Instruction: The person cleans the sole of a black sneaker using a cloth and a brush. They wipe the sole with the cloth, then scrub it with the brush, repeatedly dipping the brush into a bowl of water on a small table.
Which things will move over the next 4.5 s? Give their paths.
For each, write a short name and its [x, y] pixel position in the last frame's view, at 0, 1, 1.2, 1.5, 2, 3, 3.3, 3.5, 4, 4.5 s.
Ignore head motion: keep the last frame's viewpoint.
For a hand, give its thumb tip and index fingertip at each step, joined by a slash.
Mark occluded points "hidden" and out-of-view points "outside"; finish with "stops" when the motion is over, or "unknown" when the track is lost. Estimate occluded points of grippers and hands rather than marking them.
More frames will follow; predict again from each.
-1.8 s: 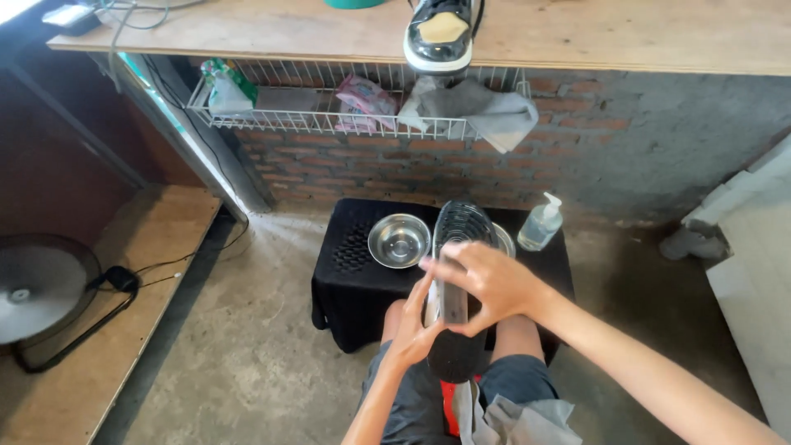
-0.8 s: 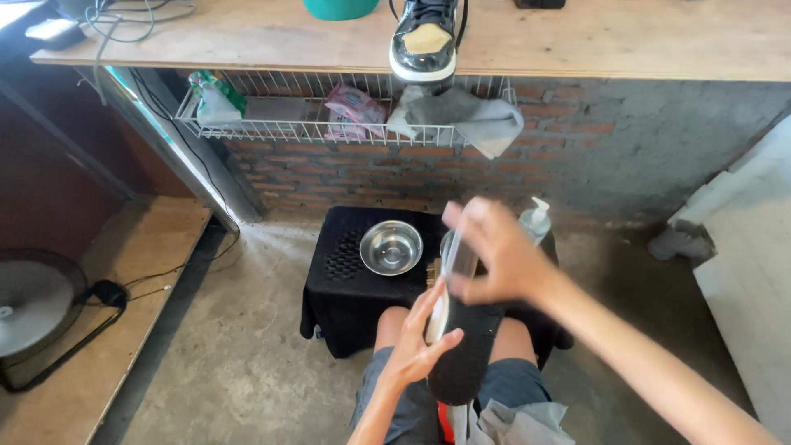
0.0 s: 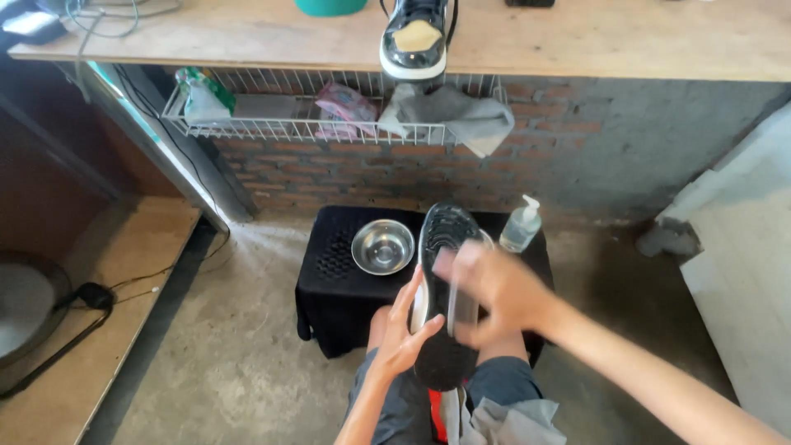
black sneaker with white midsole: [445, 297] [448, 298] [443, 288] [446, 291] [445, 288] [442, 283] [446, 287] [443, 281] stops
brown rectangular scrub brush: [463, 303] [487, 243] [468, 321] [475, 299] [468, 314] [478, 280] [496, 253] [471, 340] [478, 311] [484, 274]
left hand: [441, 317]/[421, 269] [440, 320]/[419, 271] [436, 313]/[416, 264] [441, 314]/[422, 265] [441, 310]/[418, 260] [438, 306]/[414, 257] [441, 310]/[418, 261] [436, 303]/[415, 258] [442, 308]/[417, 259] [441, 301]/[417, 253]
right hand: [455, 327]/[436, 264] [472, 269]/[476, 199] [461, 362]/[440, 295] [462, 326]/[458, 257] [458, 352]/[439, 281] [456, 317]/[460, 241] [477, 283]/[486, 213] [469, 383]/[442, 312] [461, 342]/[453, 273] [465, 308]/[473, 234]

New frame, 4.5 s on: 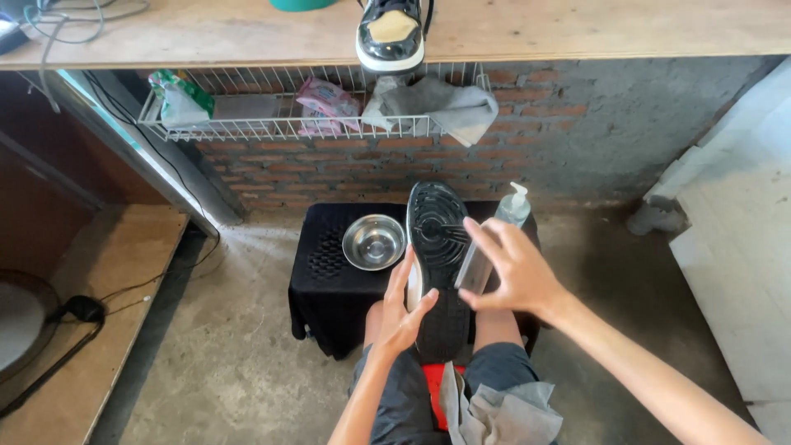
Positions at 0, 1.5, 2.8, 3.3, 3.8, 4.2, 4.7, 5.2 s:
black sneaker with white midsole: [439, 272] [458, 304] [462, 301] [456, 304] [460, 307] [463, 309] [451, 302] [441, 294]
brown rectangular scrub brush: [477, 265] [448, 276] [467, 228] [440, 290] [464, 234] [473, 217] [445, 278] [474, 296]
left hand: [436, 293]/[409, 246] [451, 314]/[438, 269] [449, 318]/[434, 270] [443, 324]/[432, 279] [446, 325]/[432, 276] [448, 327]/[435, 278] [443, 317]/[427, 269] [433, 312]/[416, 265]
right hand: [460, 299]/[464, 225] [440, 304]/[429, 242] [454, 256]/[454, 188] [433, 330]/[411, 261] [452, 262]/[446, 192] [457, 238]/[465, 177] [436, 303]/[426, 240] [463, 323]/[446, 261]

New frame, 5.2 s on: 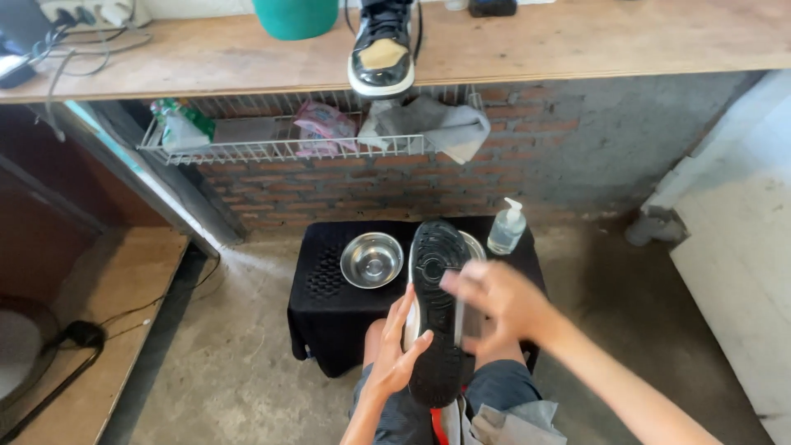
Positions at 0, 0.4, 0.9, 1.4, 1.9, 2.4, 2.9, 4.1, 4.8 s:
black sneaker with white midsole: [438, 313] [441, 314] [455, 321] [458, 333] [457, 333] [460, 331] [455, 338] [456, 340] [450, 333]
brown rectangular scrub brush: [470, 314] [479, 302] [485, 236] [452, 292] [453, 280] [467, 230] [435, 294] [445, 292] [452, 280]
left hand: [430, 331]/[412, 283] [434, 335]/[417, 287] [443, 345]/[429, 295] [447, 341]/[433, 292] [446, 347]/[434, 298] [447, 347]/[435, 297] [446, 342]/[440, 306] [445, 346]/[437, 309] [439, 342]/[428, 293]
right hand: [459, 342]/[441, 280] [463, 330]/[451, 268] [468, 255]/[481, 196] [438, 322]/[434, 256] [446, 308]/[427, 243] [450, 252]/[460, 195] [424, 321]/[411, 259] [434, 323]/[421, 257] [435, 302]/[440, 242]

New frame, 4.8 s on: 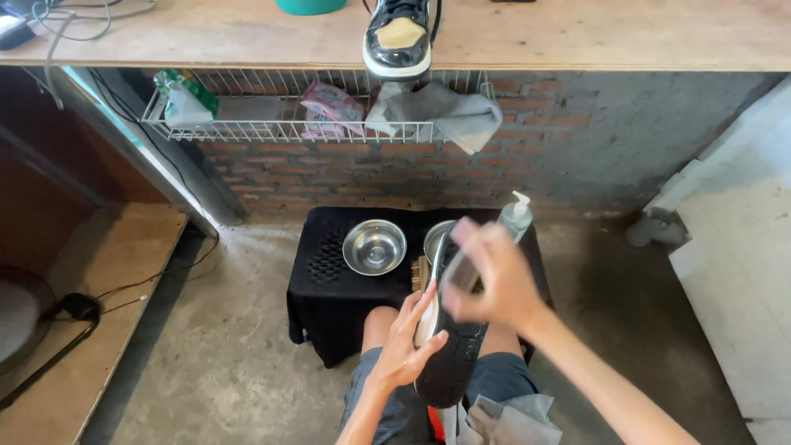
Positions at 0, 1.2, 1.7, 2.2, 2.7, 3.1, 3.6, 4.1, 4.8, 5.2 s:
black sneaker with white midsole: [455, 324] [448, 308] [466, 321] [460, 325] [448, 298] [447, 289] [441, 290] [414, 287] [411, 293] [414, 294]
brown rectangular scrub brush: [461, 271] [482, 309] [507, 233] [456, 303] [480, 308] [481, 303] [459, 339] [467, 250] [457, 244] [466, 220]
left hand: [444, 332]/[434, 283] [437, 329]/[427, 281] [452, 341]/[445, 292] [452, 333]/[442, 282] [440, 318]/[424, 268] [440, 312]/[422, 265] [432, 312]/[415, 270] [405, 303]/[383, 264] [401, 309]/[379, 272] [408, 312]/[384, 272]
right hand: [443, 293]/[450, 232] [470, 340]/[459, 274] [491, 254]/[502, 196] [441, 330]/[435, 266] [458, 336]/[463, 265] [457, 331]/[473, 259] [446, 371]/[443, 302] [450, 263]/[471, 229] [441, 257]/[459, 228] [447, 229]/[478, 203]

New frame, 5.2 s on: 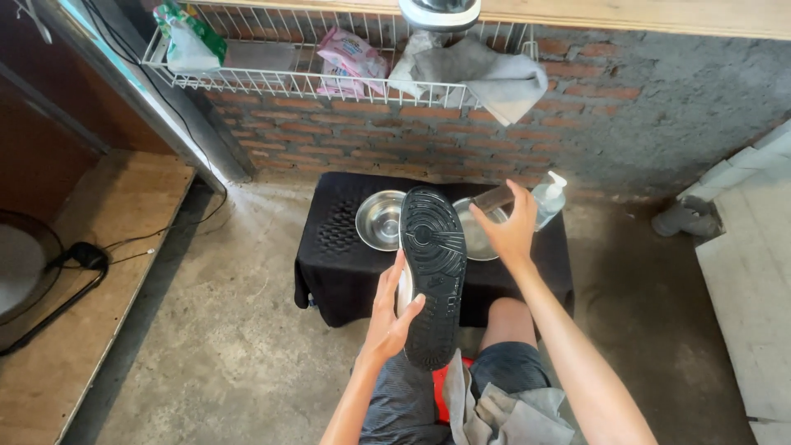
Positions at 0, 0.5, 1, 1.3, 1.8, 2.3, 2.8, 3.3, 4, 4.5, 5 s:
black sneaker with white midsole: [431, 278] [435, 275] [434, 274] [434, 275] [433, 273] [438, 270] [442, 269] [451, 269] [448, 261] stops
brown rectangular scrub brush: [493, 199] [497, 199] [485, 228] [500, 194] [498, 202] [493, 223] [469, 295] [466, 333] [477, 304] [469, 349] [497, 296]
left hand: [424, 297]/[401, 252] [426, 295]/[404, 249] [424, 293]/[403, 248] [424, 294]/[402, 248] [422, 291]/[402, 245] [430, 290]/[408, 243] [436, 290]/[415, 243] [441, 287]/[428, 243] [442, 280]/[422, 236] stops
right hand: [471, 207]/[508, 181] [475, 209]/[522, 181] [465, 236]/[495, 209] [478, 205]/[522, 173] [478, 212]/[522, 179] [473, 230]/[508, 203] [450, 331]/[474, 267] [466, 369]/[458, 306] [466, 338]/[470, 274] [458, 372]/[467, 309] [481, 323]/[505, 266]

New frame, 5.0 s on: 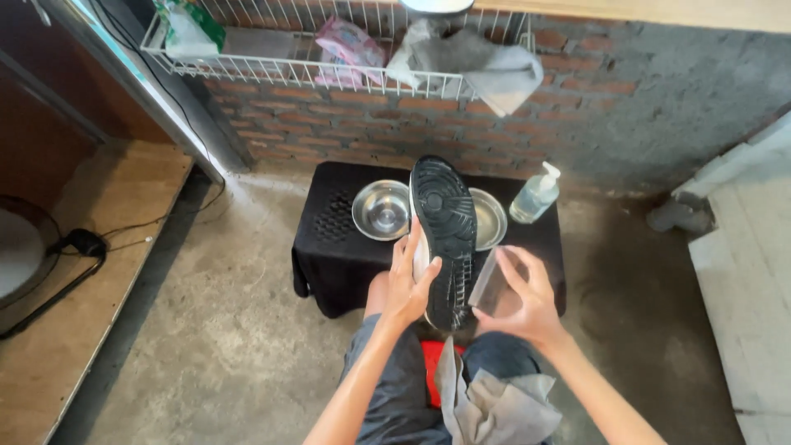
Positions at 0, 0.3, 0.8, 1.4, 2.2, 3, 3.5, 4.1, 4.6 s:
black sneaker with white midsole: [444, 244] [446, 243] [448, 239] [455, 262] [459, 258] [449, 263] [453, 263] [456, 269] [466, 264]
brown rectangular scrub brush: [489, 282] [484, 273] [452, 318] [477, 271] [473, 251] [470, 283] [495, 242] [509, 235] [466, 280]
left hand: [436, 261]/[412, 220] [441, 260]/[415, 220] [442, 263]/[417, 218] [451, 280]/[433, 232] [452, 288]/[436, 235] [443, 282]/[429, 236] [442, 279]/[427, 233] [443, 286]/[431, 240] [449, 297]/[442, 245]
right hand: [474, 308]/[497, 253] [472, 297]/[496, 244] [438, 355]/[443, 291] [461, 296]/[481, 236] [451, 266]/[496, 222] [456, 315]/[458, 250] [465, 284]/[488, 217] [487, 263]/[515, 201] [447, 299]/[477, 243]

